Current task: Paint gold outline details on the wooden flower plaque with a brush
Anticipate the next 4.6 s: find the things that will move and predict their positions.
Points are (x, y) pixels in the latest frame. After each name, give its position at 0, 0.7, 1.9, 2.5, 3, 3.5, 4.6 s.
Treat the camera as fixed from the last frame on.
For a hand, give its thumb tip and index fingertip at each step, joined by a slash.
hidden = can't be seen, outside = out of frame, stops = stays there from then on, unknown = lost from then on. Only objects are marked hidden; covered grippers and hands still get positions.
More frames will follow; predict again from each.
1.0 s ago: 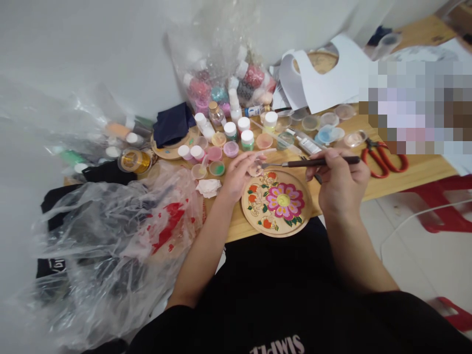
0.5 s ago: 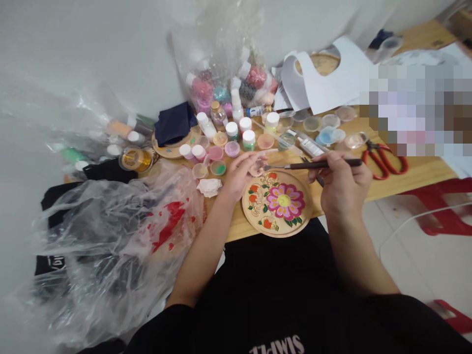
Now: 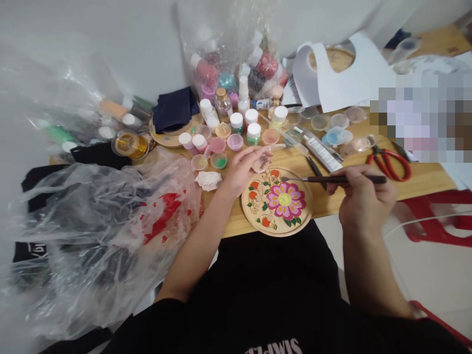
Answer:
dark-handled paint brush: (338, 179) (328, 180) (333, 181) (333, 176) (329, 175) (327, 175) (318, 188)
right hand: (345, 170)/(338, 175) (334, 170)/(324, 175) (342, 171)/(332, 175) (343, 171)/(337, 173) (341, 169)/(335, 172) (339, 168)/(333, 172) (315, 186)/(307, 180)

